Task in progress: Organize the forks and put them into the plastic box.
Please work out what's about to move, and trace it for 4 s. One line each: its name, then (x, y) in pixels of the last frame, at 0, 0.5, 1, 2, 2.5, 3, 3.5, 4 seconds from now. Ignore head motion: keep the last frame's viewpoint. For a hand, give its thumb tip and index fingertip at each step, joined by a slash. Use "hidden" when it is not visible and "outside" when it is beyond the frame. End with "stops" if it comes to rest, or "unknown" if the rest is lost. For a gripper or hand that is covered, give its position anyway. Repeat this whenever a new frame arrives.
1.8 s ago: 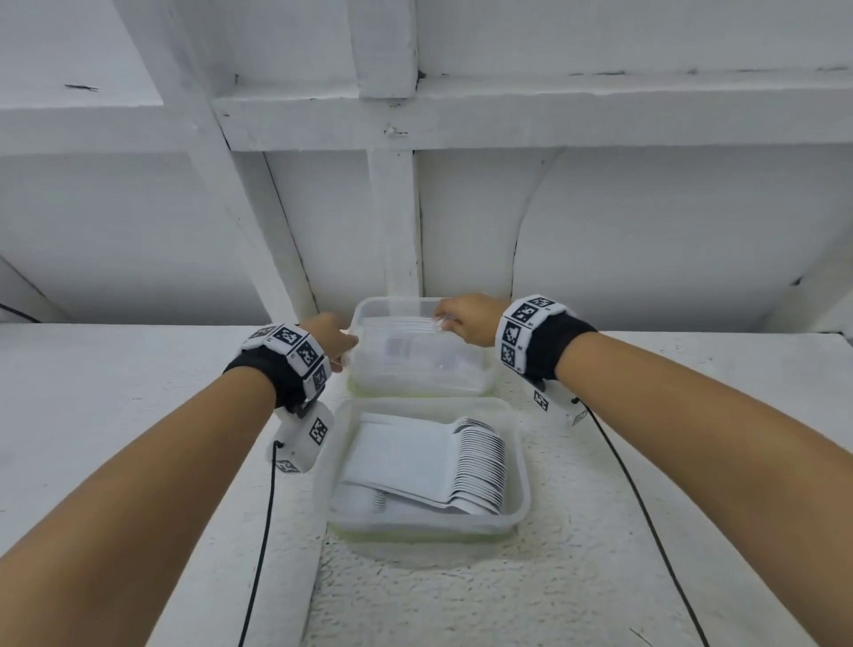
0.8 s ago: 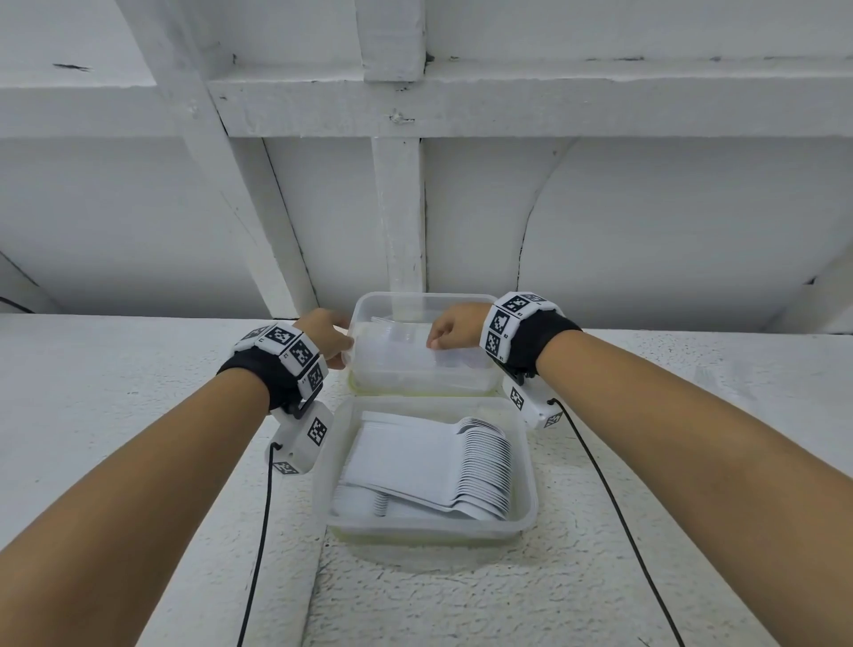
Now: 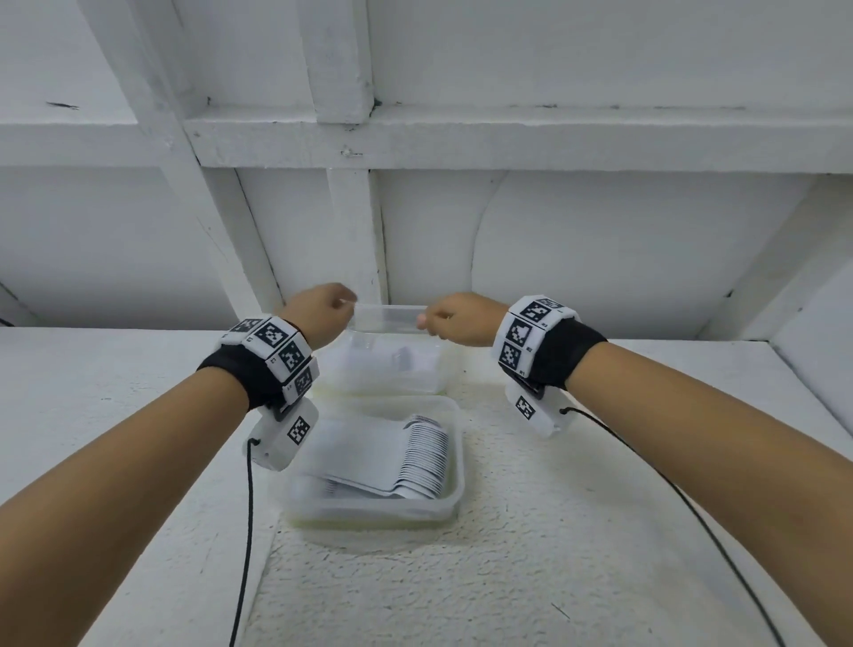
bunch of clear plastic forks: hidden hidden hidden hidden (554, 481) (598, 424) (634, 386) (595, 397)
few clear plastic forks: hidden hidden hidden hidden hidden (684, 421) (737, 394) (680, 420)
left hand: (346, 301)/(354, 299) (645, 403)/(640, 402) (645, 496)/(656, 484) (614, 524)/(611, 517) (556, 525)/(546, 512) (574, 450)/(572, 456) (625, 422)/(605, 408) (574, 408)/(569, 418)
right hand: (421, 317)/(440, 332) (688, 434)/(669, 436) (734, 470)/(712, 472) (644, 471)/(666, 484) (661, 504)/(648, 501) (688, 440)/(692, 444) (730, 434)/(728, 446) (633, 456)/(662, 460)

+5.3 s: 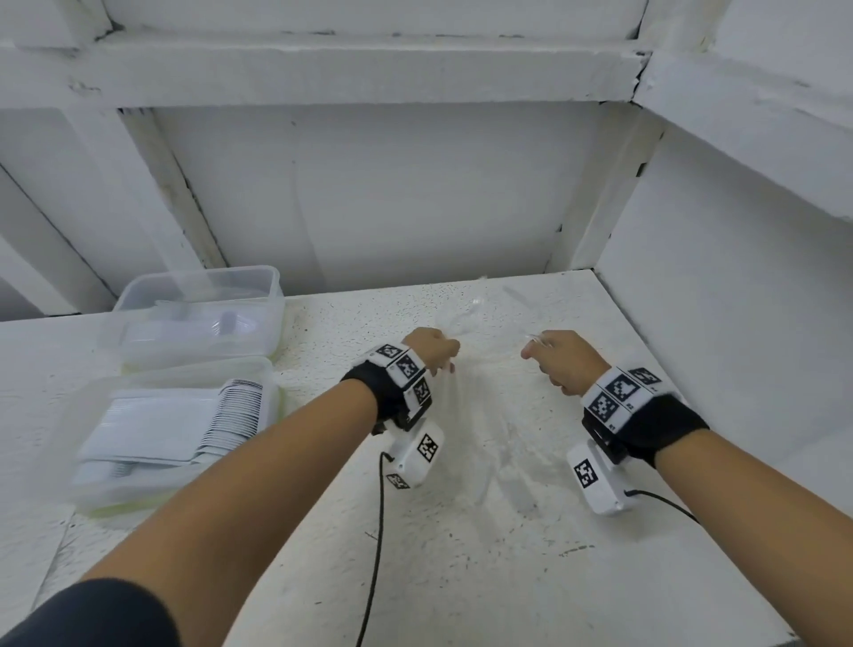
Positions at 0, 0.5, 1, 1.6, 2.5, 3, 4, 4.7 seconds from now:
bunch of clear plastic forks: (454, 327) (374, 353) (345, 365) (308, 394) (297, 443) (303, 448) (289, 423) (298, 413)
few clear plastic forks: (529, 327) (467, 420) (440, 408) (373, 349) (352, 366) (360, 364) (373, 362) (315, 384)
left hand: (452, 350)/(453, 358) (369, 366)/(377, 380) (347, 382)/(354, 394) (300, 394)/(322, 426) (300, 451)/(302, 475) (302, 431)/(318, 451) (300, 411)/(310, 438) (307, 407)/(329, 413)
right hand: (529, 350)/(525, 359) (492, 437)/(459, 432) (436, 422)/(442, 408) (358, 356)/(348, 372) (314, 403)/(320, 401) (311, 387)/(328, 390) (347, 356)/(357, 360) (320, 403)/(315, 393)

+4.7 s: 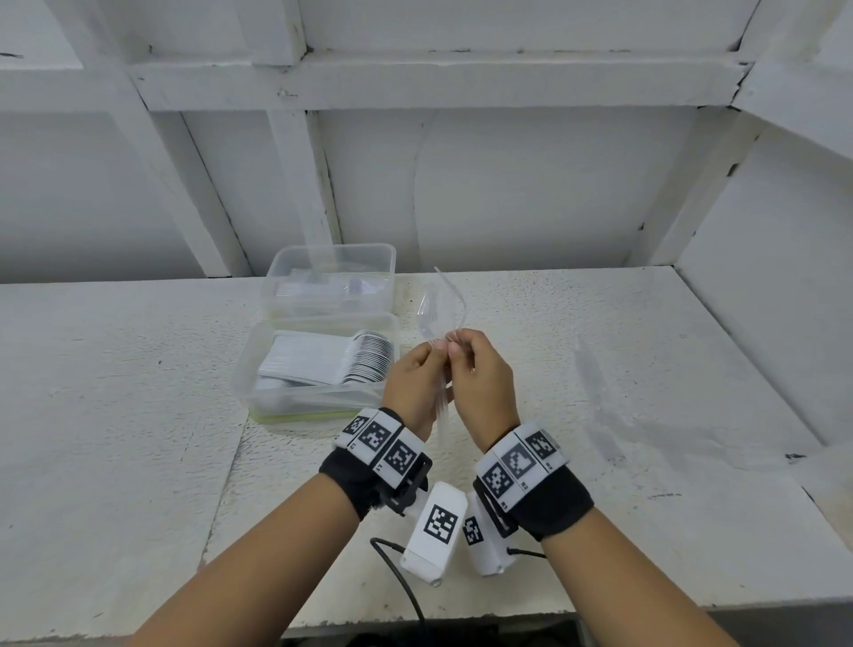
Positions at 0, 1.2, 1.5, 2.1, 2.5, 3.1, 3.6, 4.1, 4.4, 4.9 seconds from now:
bunch of clear plastic forks: (439, 347) (429, 355) (420, 358) (424, 359) (422, 376) (447, 377) (392, 334) (336, 256) (315, 255) (312, 278)
few clear plastic forks: (450, 327) (447, 347) (473, 318) hidden hidden hidden hidden hidden hidden hidden
left hand: (447, 341)/(466, 347) (442, 355)/(447, 362) (436, 363)/(444, 362) (439, 353)/(457, 353) (437, 356)/(450, 359) (471, 389)/(476, 407) (394, 350)/(387, 368) (294, 230)/(303, 239) (271, 274)/(259, 272) (267, 289)/(270, 288)
right hand: (456, 340)/(448, 335) (439, 343)/(439, 356) (472, 324)/(461, 340) (453, 348)/(449, 333) (460, 352)/(440, 347) (458, 290)/(439, 293) (400, 345)/(388, 307) (384, 267)/(374, 253) (347, 252)/(345, 243) (337, 275)/(339, 269)

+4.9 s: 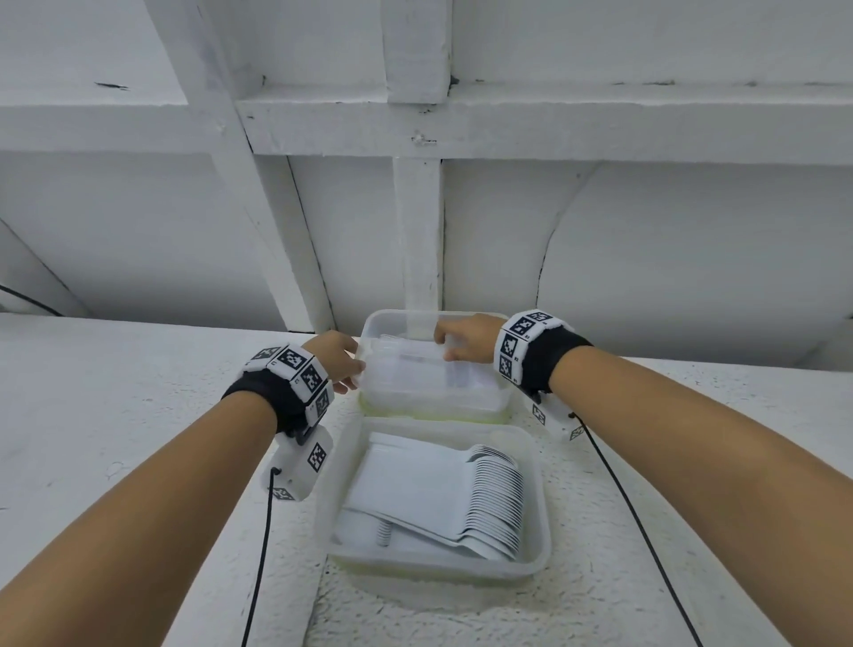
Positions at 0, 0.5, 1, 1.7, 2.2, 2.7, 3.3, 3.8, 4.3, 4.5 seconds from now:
bunch of clear plastic forks: hidden hidden hidden hidden outside (793, 546) (769, 540) (734, 618) (704, 534) (702, 512)
few clear plastic forks: hidden hidden hidden hidden hidden hidden (821, 560) outside (793, 642) (818, 581)
left hand: (359, 364)/(361, 359) (357, 365)/(359, 358) (360, 329)/(356, 331) (815, 564)/(809, 553) (817, 622)/(826, 598) (754, 540)/(747, 528) (715, 550)/(726, 546) (717, 620)/(685, 598) (682, 545)/(670, 556) (694, 517)/(673, 540)
right hand: (444, 354)/(443, 343) (437, 357)/(430, 354) (452, 337)/(445, 335) outside outside outside/(792, 571) outside/(836, 571) outside outside/(784, 633) (850, 593)/(841, 603)

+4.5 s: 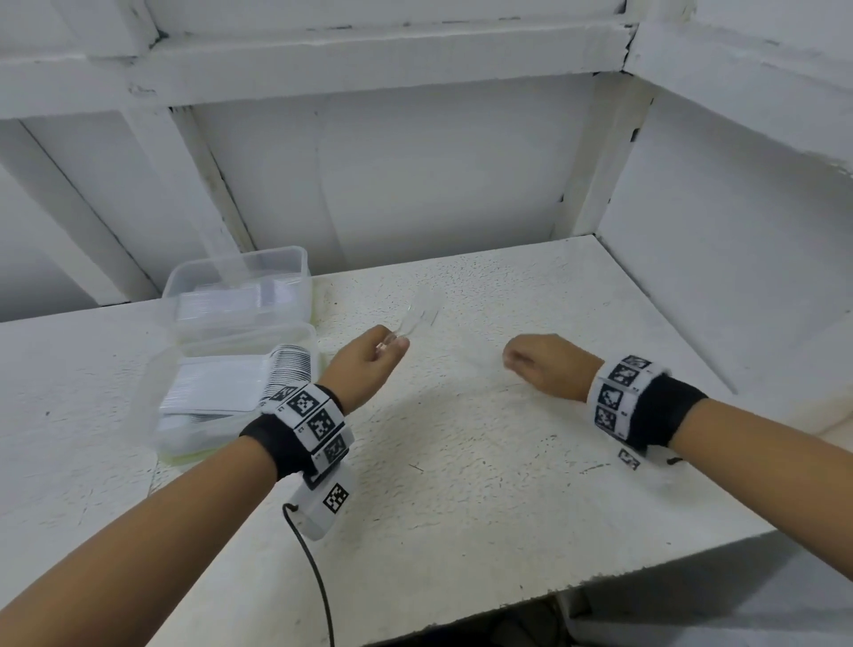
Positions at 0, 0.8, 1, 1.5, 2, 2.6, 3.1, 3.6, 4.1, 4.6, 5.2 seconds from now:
bunch of clear plastic forks: (404, 331) (543, 384) (508, 350) (452, 330) (430, 337) (514, 349) (469, 338) (369, 365) (355, 380) (359, 385) (356, 368)
few clear plastic forks: (496, 360) (621, 314) (604, 373) (529, 377) (509, 352) (582, 336) (563, 323) (458, 306) (421, 320) (415, 322) (413, 318)
left hand: (404, 337)/(395, 357) (523, 385)/(519, 379) (488, 356)/(475, 364) (451, 341)/(451, 362) (431, 345)/(433, 363) (523, 376)/(498, 368) (470, 356)/(467, 368) (388, 385)/(386, 397) (350, 368)/(360, 399) (357, 372)/(373, 403) (356, 359)/(369, 386)
right hand: (508, 359)/(510, 369) (621, 332)/(621, 345) (614, 374)/(621, 389) (526, 372)/(540, 374) (512, 367)/(503, 361) (568, 348)/(567, 353) (544, 330)/(543, 337) (423, 307)/(418, 317) (390, 326)/(384, 333) (383, 334)/(382, 350) (390, 322)/(397, 327)

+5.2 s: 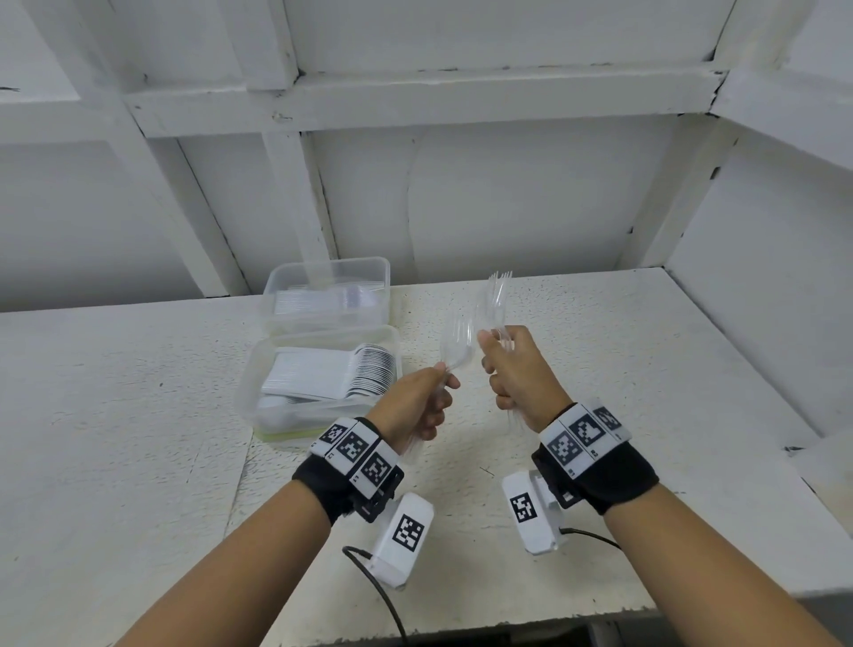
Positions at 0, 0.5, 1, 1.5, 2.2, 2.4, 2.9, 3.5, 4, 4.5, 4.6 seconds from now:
bunch of clear plastic forks: (446, 367) (447, 366) (439, 363) (442, 360) (434, 364) (439, 364) (445, 370) (460, 389) (450, 360) (398, 347) (382, 328)
few clear plastic forks: (501, 327) (491, 329) (484, 341) (486, 337) (462, 342) hidden hidden hidden hidden hidden hidden
left hand: (445, 360)/(456, 385) (451, 360)/(463, 370) (443, 363)/(454, 370) (445, 365)/(453, 376) (439, 357)/(449, 369) (445, 360)/(450, 371) (451, 366)/(460, 380) (468, 381)/(478, 390) (417, 369)/(407, 373) (370, 338)/(373, 328) (358, 322)/(360, 308)
right hand: (481, 328)/(483, 334) (484, 345)/(475, 345) (467, 354)/(465, 350) (459, 359)/(466, 363) (472, 349)/(462, 355) (458, 355)/(451, 360) (456, 364)/(454, 366) (450, 319)/(461, 333) (477, 340)/(472, 334) (417, 348)/(400, 340) (402, 326)/(388, 320)

